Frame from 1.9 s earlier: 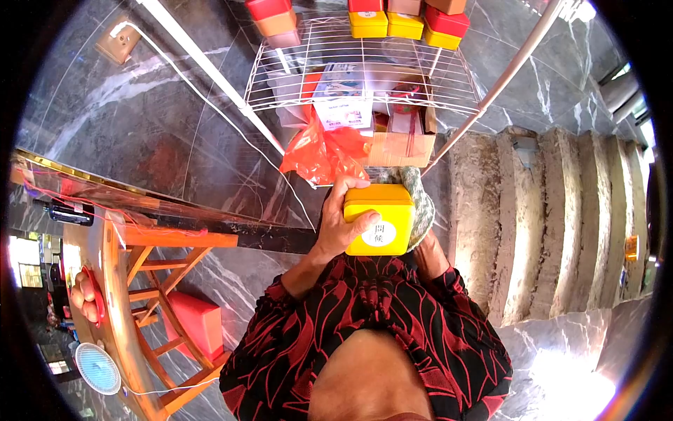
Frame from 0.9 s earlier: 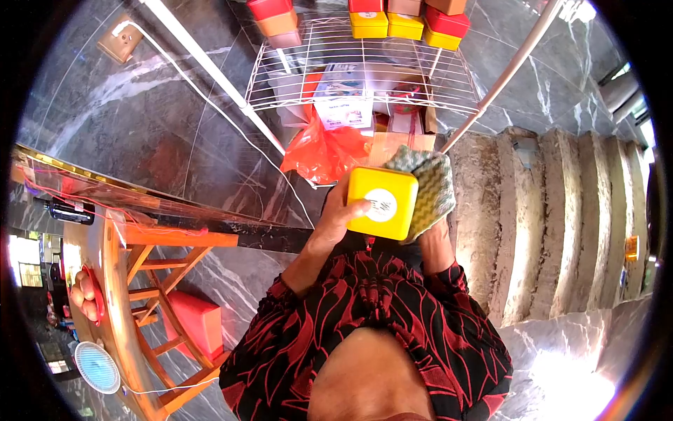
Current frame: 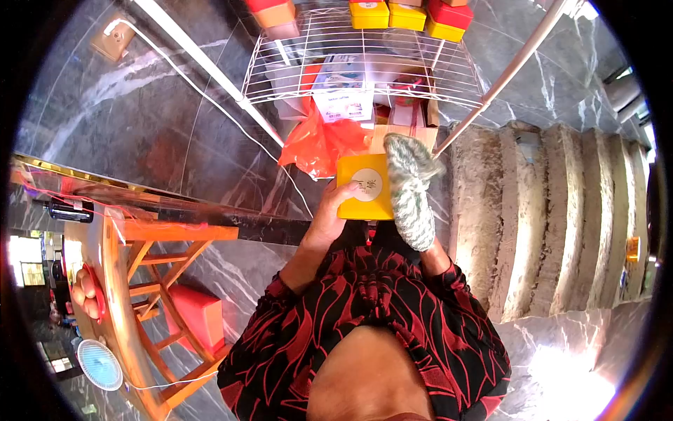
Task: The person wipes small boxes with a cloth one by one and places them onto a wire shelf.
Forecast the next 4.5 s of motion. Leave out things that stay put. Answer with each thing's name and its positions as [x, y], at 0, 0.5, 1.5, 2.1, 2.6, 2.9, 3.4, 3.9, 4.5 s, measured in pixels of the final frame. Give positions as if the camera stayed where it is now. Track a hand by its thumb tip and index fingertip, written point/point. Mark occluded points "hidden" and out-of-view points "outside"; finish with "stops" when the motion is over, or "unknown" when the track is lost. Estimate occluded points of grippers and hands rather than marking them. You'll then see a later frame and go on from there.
yellow square tin with white round label: [365, 186] [376, 211] [386, 196] [372, 198] [368, 185] [367, 182] [387, 211] [377, 205] [364, 181]
green and white zigzag cloth: [411, 189] [426, 195] [439, 194] [416, 201] [411, 203] [406, 211] [438, 205] [424, 206] [405, 220]
left hand: [349, 184]/[361, 173] [359, 203]/[372, 187] [356, 197]/[359, 183] [354, 196]/[358, 167] [352, 192]/[340, 159] [348, 195]/[325, 165] [375, 211]/[372, 178] [357, 196]/[361, 174] [345, 184]/[332, 155]
right hand: [391, 190]/[387, 172] [403, 173]/[402, 160] [435, 157]/[429, 169] [399, 181]/[396, 170] [396, 170]/[394, 151] [390, 181]/[395, 163] [416, 182]/[410, 174] [403, 176]/[396, 173] [368, 211]/[379, 178]

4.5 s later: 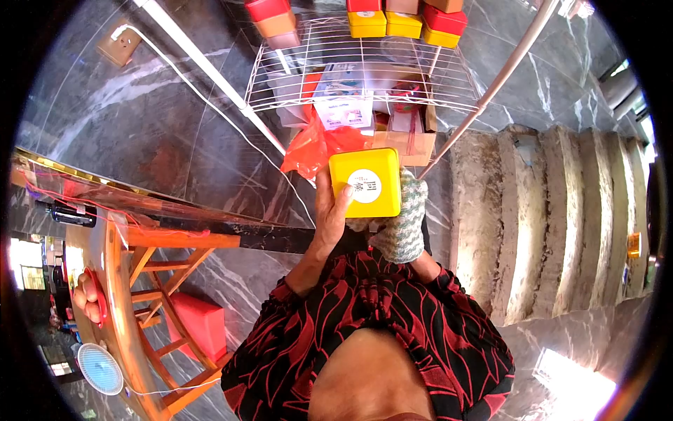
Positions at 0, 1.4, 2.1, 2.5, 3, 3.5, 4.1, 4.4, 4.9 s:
yellow square tin with white round label: [365, 183] [356, 198] [366, 215] [344, 180] [360, 192] [372, 184] [368, 176] [367, 171] [346, 159]
green and white zigzag cloth: [405, 221] [392, 208] [411, 212] [388, 215] [411, 203] [417, 198] [407, 195] [413, 184] [406, 154]
left hand: [347, 186]/[333, 159] [351, 200]/[356, 175] [352, 215]/[364, 186] [328, 191]/[341, 170] [350, 199]/[362, 178] [372, 204]/[358, 164] [373, 197]/[360, 159] [364, 191]/[356, 153] [337, 177]/[332, 149]
right hand: [369, 213]/[379, 181] [382, 202]/[372, 187] [392, 197]/[384, 176] [377, 197]/[381, 167] [387, 186]/[385, 163] [402, 174]/[400, 163] [380, 177]/[388, 155] [384, 171]/[391, 145] [400, 131]/[390, 120]

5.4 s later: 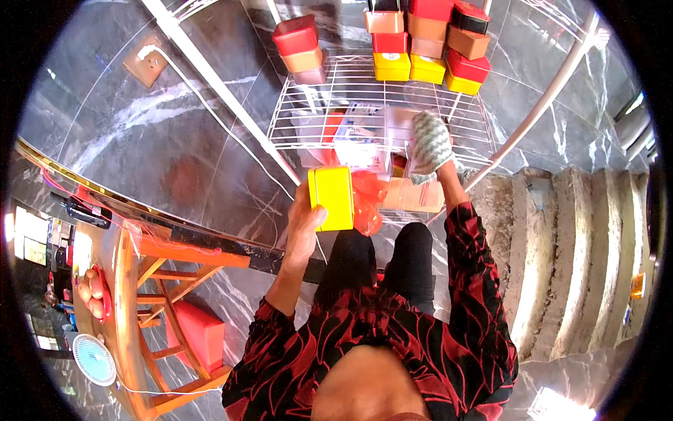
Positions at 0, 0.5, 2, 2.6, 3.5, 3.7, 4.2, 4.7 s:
yellow square tin with white round label: [330, 198] [328, 142] [352, 76] [344, 61] stops
black tin with red lid: [384, 5] [384, 5] [384, 5] [384, 5] [384, 5] outside outside [374, 128]
left hand: [322, 208]/[317, 176] [331, 151]/[308, 122] [359, 95]/[334, 70] [358, 77]/[328, 57] [404, 20]/outside [406, 7]/outside [399, 5]/outside [367, 160]/[326, 106]
right hand: [427, 127]/[424, 114] [414, 130]/[419, 120] [413, 130]/[420, 123] [414, 131]/[420, 123] [414, 130]/[422, 123] [414, 130]/[422, 122] [414, 130]/[420, 123] [418, 135]/[418, 124]

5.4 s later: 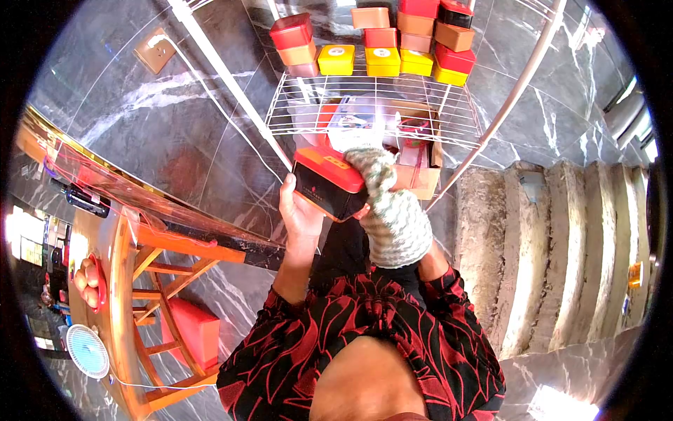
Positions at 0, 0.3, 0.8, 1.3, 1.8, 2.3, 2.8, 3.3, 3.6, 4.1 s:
green and white zigzag cloth: [391, 214] [371, 225] [384, 211] [378, 223] [446, 211] [514, 171] [513, 171] [508, 173] [505, 175] [501, 175]
black tin with red lid: [330, 183] [323, 197] [357, 228] [347, 221] [421, 194] [500, 137] [496, 143] [490, 143] stops
left hand: [286, 177]/[306, 158] [295, 178]/[332, 164] [337, 193]/[362, 185] [326, 189]/[347, 181] [332, 175]/[326, 158] [254, 119]/[240, 119] [252, 116]/[254, 120] stops
right hand: [374, 216]/[376, 186] [358, 217]/[360, 189] [371, 214]/[371, 188] [357, 215]/[356, 194] [445, 181]/[444, 161] [534, 137]/[516, 113] [512, 138]/[509, 118] [517, 135]/[505, 119] [511, 132]/[506, 119] [513, 131]/[500, 120]

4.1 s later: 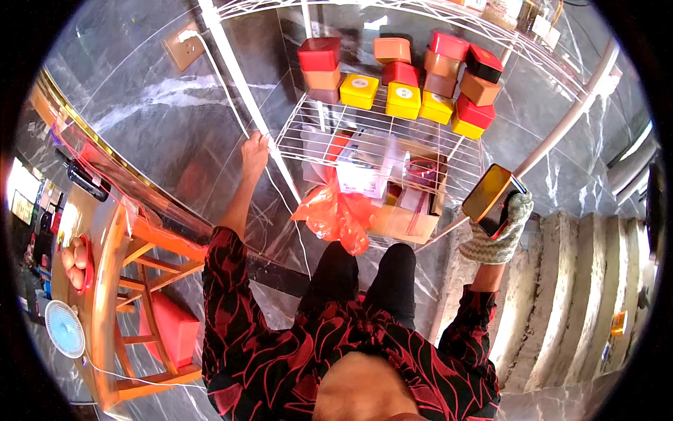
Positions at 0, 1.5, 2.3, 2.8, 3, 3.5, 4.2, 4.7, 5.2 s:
green and white zigzag cloth: [502, 235] [493, 221] [489, 228] [492, 229] [493, 228] [460, 262] [418, 262] [401, 271] [465, 253]
black tin with red lid: [494, 200] [482, 189] [481, 197] [482, 197] [484, 198] [466, 225] [386, 268] [380, 251] [344, 231]
left hand: [266, 134]/[267, 138] [277, 124]/[274, 129] [272, 134]/[268, 135] [270, 137]/[271, 135] [282, 157]/[268, 150] [378, 272]/[376, 262] [380, 281]/[378, 250] [376, 255]/[374, 233] [335, 238]/[331, 208]
right hand: [520, 196]/[509, 183] [505, 181]/[502, 170] [498, 186]/[498, 174] [499, 189]/[503, 181] [494, 190]/[504, 175] [461, 228]/[484, 217] [401, 240]/[401, 239] [406, 229]/[392, 221] [472, 223]/[476, 223]

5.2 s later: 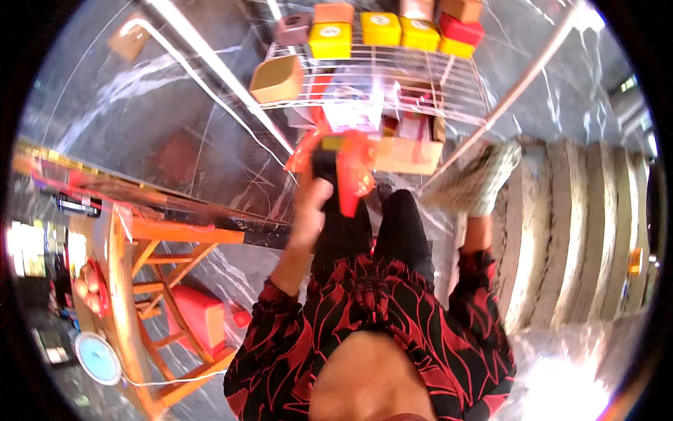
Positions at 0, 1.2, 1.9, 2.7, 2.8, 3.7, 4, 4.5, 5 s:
green and white zigzag cloth: [478, 181] [486, 144] [482, 149] [485, 148] [484, 145] [479, 149] [481, 147] [483, 137] [493, 152]
black tin with red lid: [339, 174] [245, 90] [250, 84] [259, 62] [261, 58] [264, 50] [261, 57] [263, 60] [259, 64]
white wire shelf rack: [370, 76] [383, 77] [381, 80] [384, 78] [383, 75] [380, 69] stops
left hand: [329, 184]/[319, 152] [240, 89]/[236, 83] [244, 84]/[235, 83] [254, 60]/[243, 62] [256, 56]/[246, 58] [259, 46]/[250, 50] [256, 53]/[251, 55] [258, 55]/[254, 57] [252, 60]/[253, 58]
right hand: [481, 147]/[485, 147] [499, 119]/[502, 122] [491, 121]/[494, 118] [499, 121]/[496, 125] [496, 121]/[501, 125] [483, 127]/[481, 124] [488, 122]/[485, 118] [495, 111]/[490, 111] [493, 124]/[498, 128]

